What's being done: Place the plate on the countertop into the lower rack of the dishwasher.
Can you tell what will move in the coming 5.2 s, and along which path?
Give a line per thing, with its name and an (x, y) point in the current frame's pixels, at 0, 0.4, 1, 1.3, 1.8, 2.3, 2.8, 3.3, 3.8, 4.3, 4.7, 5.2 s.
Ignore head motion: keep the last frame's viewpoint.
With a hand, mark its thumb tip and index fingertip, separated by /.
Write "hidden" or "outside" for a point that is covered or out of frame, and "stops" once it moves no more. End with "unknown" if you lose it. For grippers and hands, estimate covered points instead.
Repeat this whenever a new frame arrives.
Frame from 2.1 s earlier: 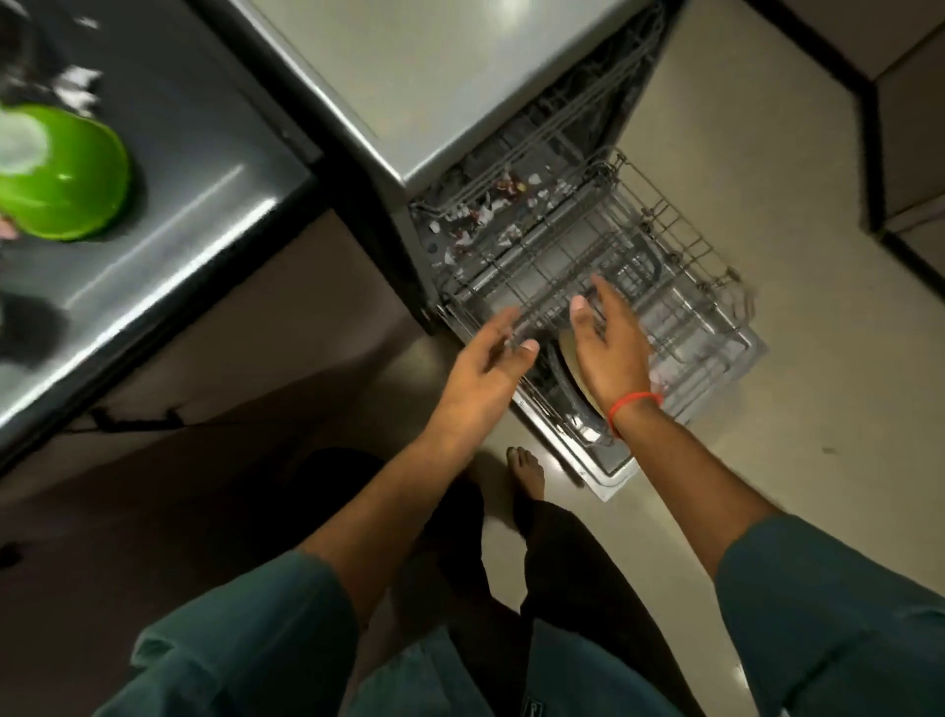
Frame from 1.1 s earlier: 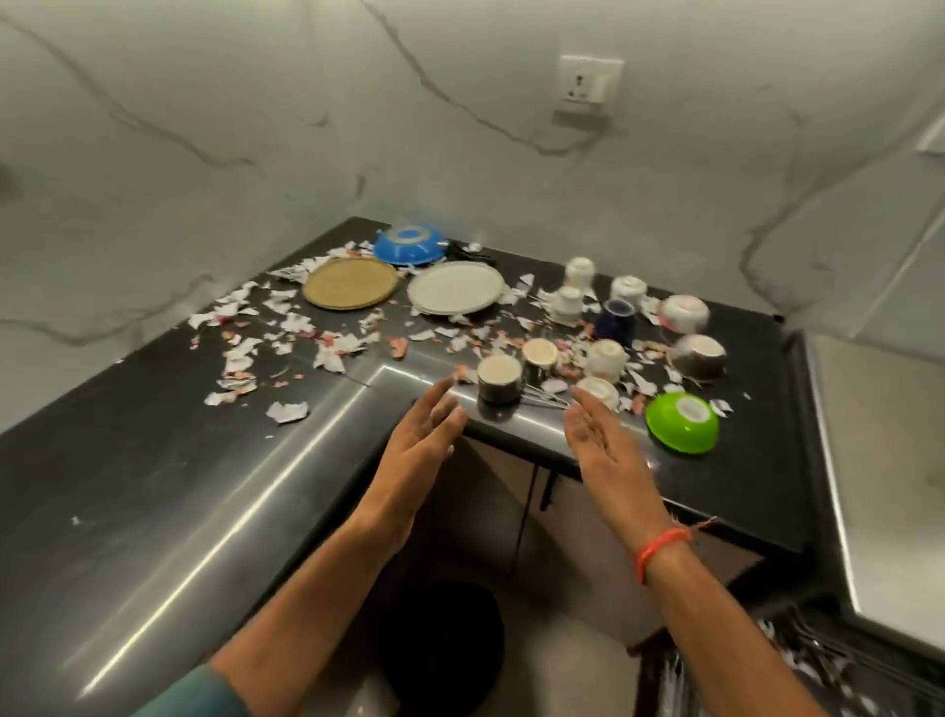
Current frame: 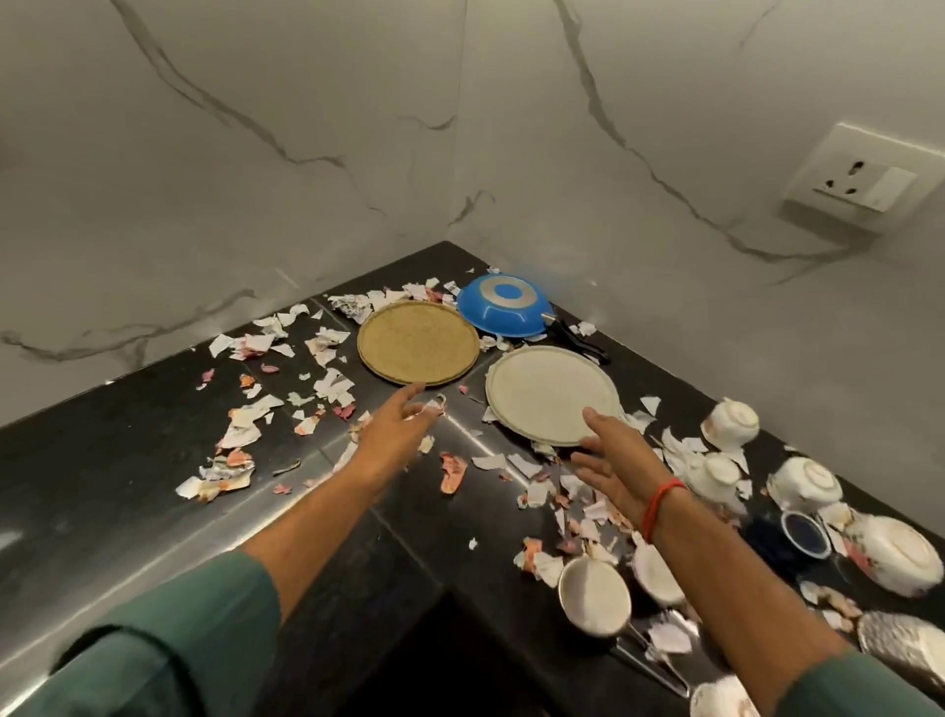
tan speckled plate: (418, 343) (418, 343) (409, 363) (396, 390) (397, 398) (398, 386) (381, 391) (394, 423) (541, 356) (635, 501) outside hidden
white plate: (552, 395) (552, 395) (542, 390) (546, 403) (547, 410) (543, 395) (548, 393) (596, 502) outside outside hidden hidden
left hand: (436, 407)/(422, 382) (427, 400)/(429, 363) (416, 404)/(425, 393) (426, 411)/(417, 414) (371, 400)/(322, 354) (364, 364)/(347, 354) (329, 363)/(349, 356) (317, 396)/(345, 394) (504, 390)/(547, 356) (368, 284)/(402, 262) unknown
right hand: (583, 411)/(583, 415) (610, 414)/(612, 421) (576, 417)/(579, 418) (581, 434)/(582, 424) (585, 441)/(584, 434) (585, 424)/(586, 409) (557, 436)/(574, 418) (657, 571)/(667, 535) outside outside unknown

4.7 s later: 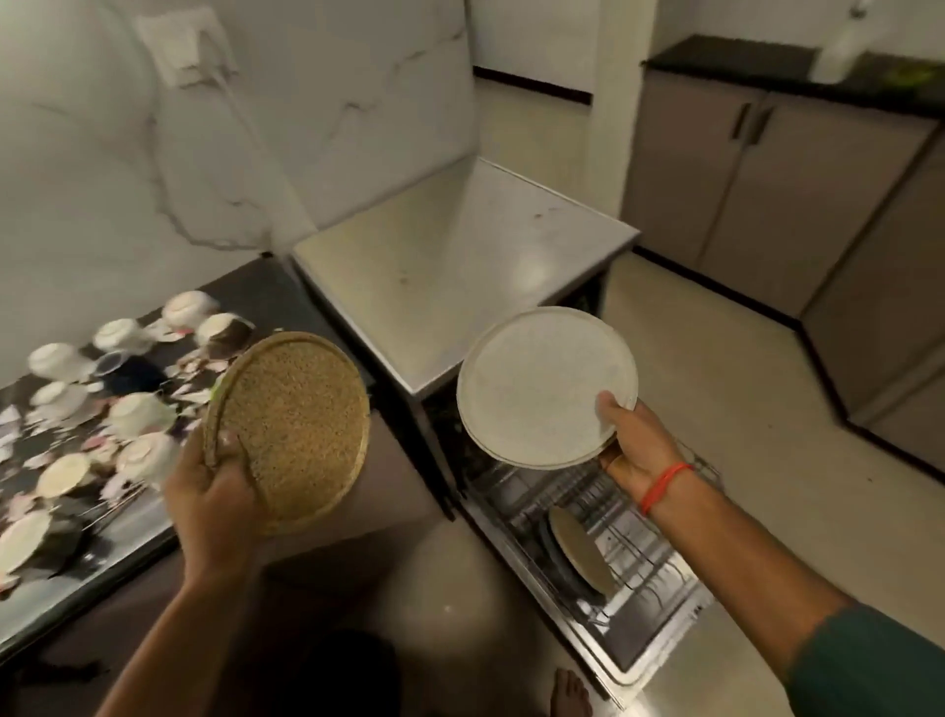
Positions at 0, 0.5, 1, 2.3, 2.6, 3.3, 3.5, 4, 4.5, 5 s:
tan speckled plate: (288, 429) (481, 408) (539, 425) (549, 440) (544, 438) (543, 438) (543, 434) (537, 441) (538, 443) (561, 429)
white plate: (546, 387) (686, 416) (647, 467) (602, 495) (601, 499) (611, 487) (615, 489) (612, 502) (613, 505) (623, 509)
left hand: (226, 431)/(242, 415) (453, 408)/(466, 393) (521, 405)/(526, 398) (532, 426)/(535, 422) (528, 424)/(528, 421) (526, 424)/(527, 421) (526, 421)/(527, 419) (519, 429)/(522, 425) (520, 433)/(523, 428) (535, 420)/(548, 412)
right hand: (599, 397)/(591, 382) (724, 430)/(719, 418) (662, 470)/(663, 463) (633, 505)/(619, 487) (631, 502)/(621, 496) (638, 482)/(633, 482) (639, 480)/(639, 483) (636, 498)/(631, 498) (628, 504)/(636, 491) (612, 452)/(629, 450)

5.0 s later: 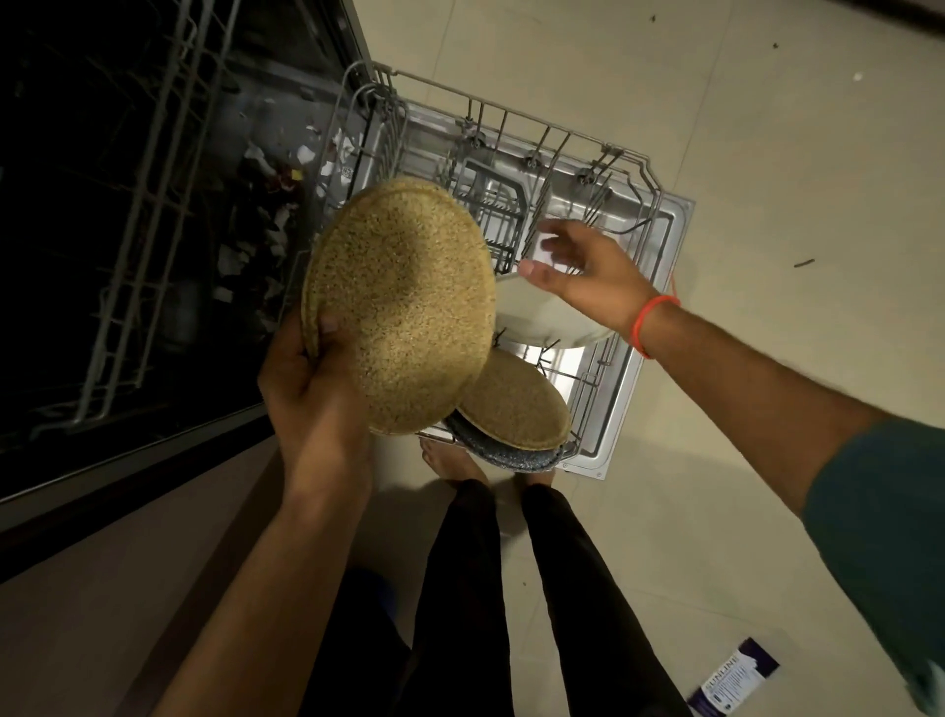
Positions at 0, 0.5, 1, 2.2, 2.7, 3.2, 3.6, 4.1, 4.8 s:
tan speckled plate: (399, 303) (513, 177) (573, 197) (556, 246) (553, 243) (565, 250) (565, 250) (565, 250) hidden
left hand: (326, 318)/(343, 286) (379, 295)/(365, 269) (421, 306)/(405, 276) (442, 310)/(425, 284) (437, 367)/(416, 332) (439, 423)/(425, 388) (449, 455)/(429, 417) (473, 623)/(424, 526) unknown
right hand: (519, 265)/(538, 229) (598, 168)/(597, 168) (607, 172)/(600, 177) (588, 242)/(571, 208) (578, 249)/(577, 215) (521, 436)/(507, 425) (527, 460)/(532, 422) (538, 540)/(530, 465) unknown

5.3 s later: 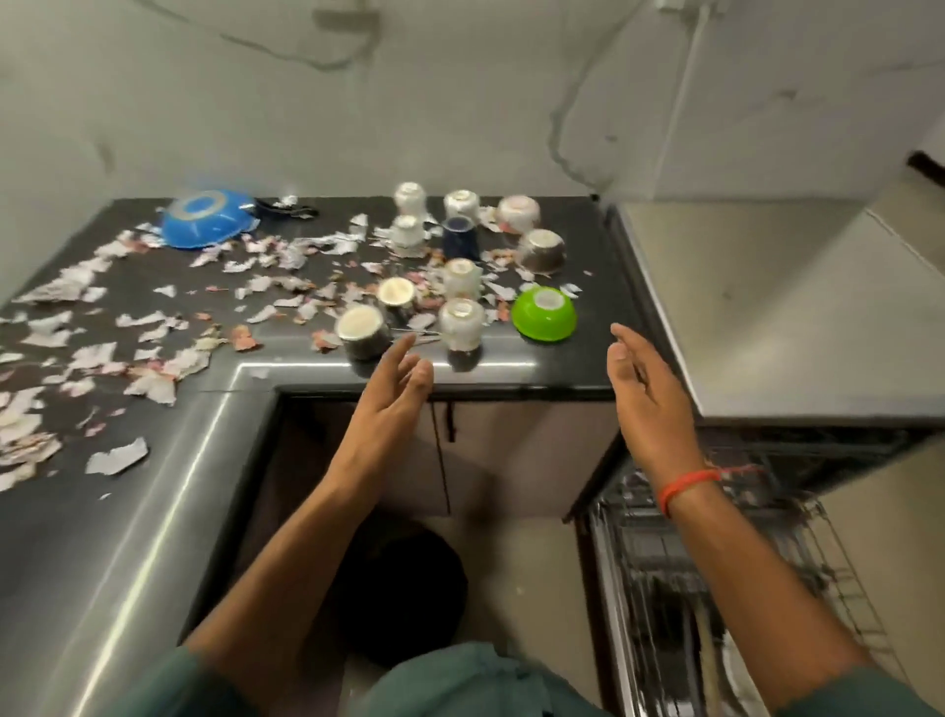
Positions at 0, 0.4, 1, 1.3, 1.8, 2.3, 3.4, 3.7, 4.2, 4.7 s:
blue frying pan with black handle: (208, 217) (208, 217) (208, 217) (208, 217) (208, 217) (208, 217) (186, 181) (202, 190) (247, 219) (511, 248)
left hand: (428, 360)/(417, 329) (254, 339)/(248, 316) (248, 325)/(224, 312) (288, 317)/(258, 307) (279, 297)/(253, 287) (287, 297)/(260, 294) (295, 286)/(264, 289) (277, 287)/(251, 282) (358, 278)/(357, 254) (591, 391)/(603, 350)
right hand: (613, 347)/(609, 326) (397, 318)/(402, 302) (314, 265)/(309, 257) (314, 244)/(311, 238) (295, 223)/(293, 214) (289, 217)/(289, 200) (266, 209)/(277, 205) (289, 236)/(305, 230) (349, 307)/(357, 280) (563, 400)/(550, 367)

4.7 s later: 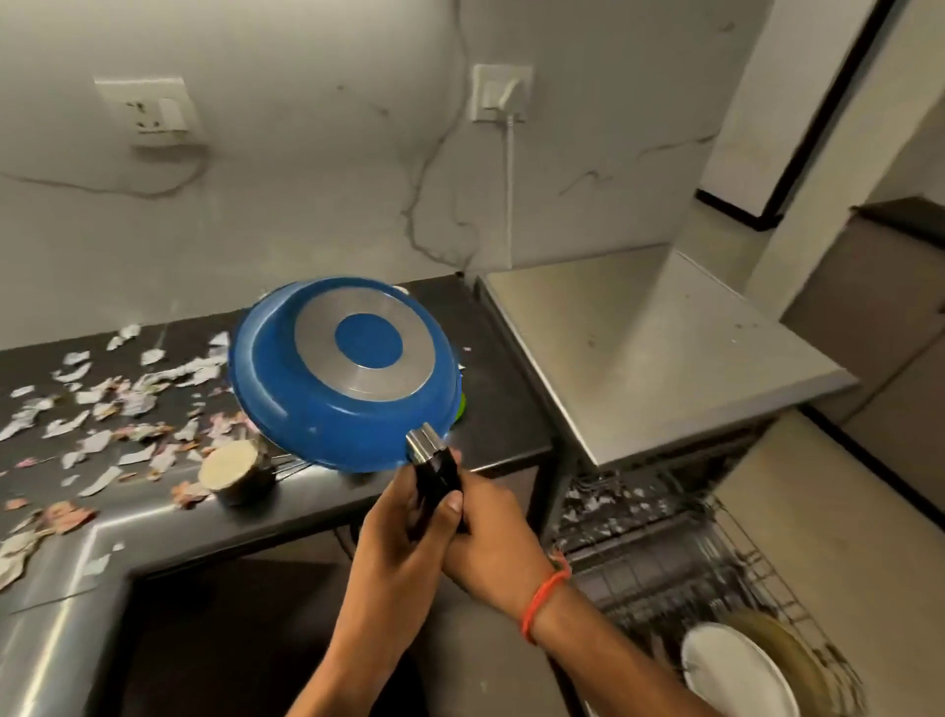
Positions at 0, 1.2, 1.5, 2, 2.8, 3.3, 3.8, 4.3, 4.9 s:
blue frying pan with black handle: (347, 373) (791, 556) (748, 582) (706, 592) (691, 571) (688, 579) (695, 584) (693, 578) (684, 533)
left hand: (455, 503)/(456, 458) (737, 604)/(749, 601) (705, 617)/(714, 624) (689, 608)/(680, 620) (644, 576)/(654, 579) (637, 585)/(651, 586) (639, 585)/(649, 589) (640, 594)/(653, 595) (661, 570)/(660, 574)
right hand: (434, 516)/(414, 484) (711, 601)/(705, 578) (690, 608)/(693, 592) (664, 617)/(668, 617) (662, 582)/(664, 580) (664, 589)/(666, 581) (659, 589)/(661, 583) (661, 596)/(661, 592) (658, 595)/(659, 594)

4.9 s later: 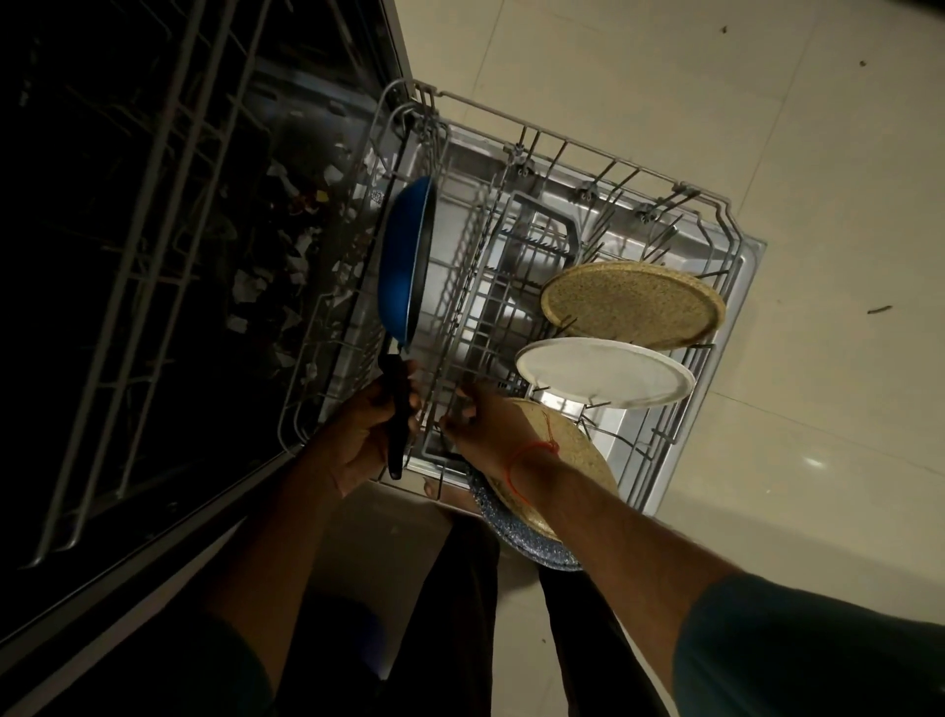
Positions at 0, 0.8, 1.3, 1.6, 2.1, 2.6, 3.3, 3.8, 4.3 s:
blue frying pan with black handle: (406, 262) (462, 287) (467, 288) (463, 293) stops
left hand: (411, 407)/(426, 372) (413, 379)/(422, 358) (421, 378)/(428, 359) (422, 373)/(414, 344) (445, 406)/(422, 382) (496, 482)/(468, 445) (549, 536)/(502, 488) (543, 603)/(493, 562) (657, 593)/(615, 574)
right hand: (444, 419)/(448, 389) (458, 418)/(468, 389) (458, 417)/(466, 389) (475, 406)/(473, 381) (505, 440)/(522, 396) (574, 477)/(597, 420) (647, 532)/(658, 464) (633, 545)/(641, 477) (796, 543)/(767, 471)

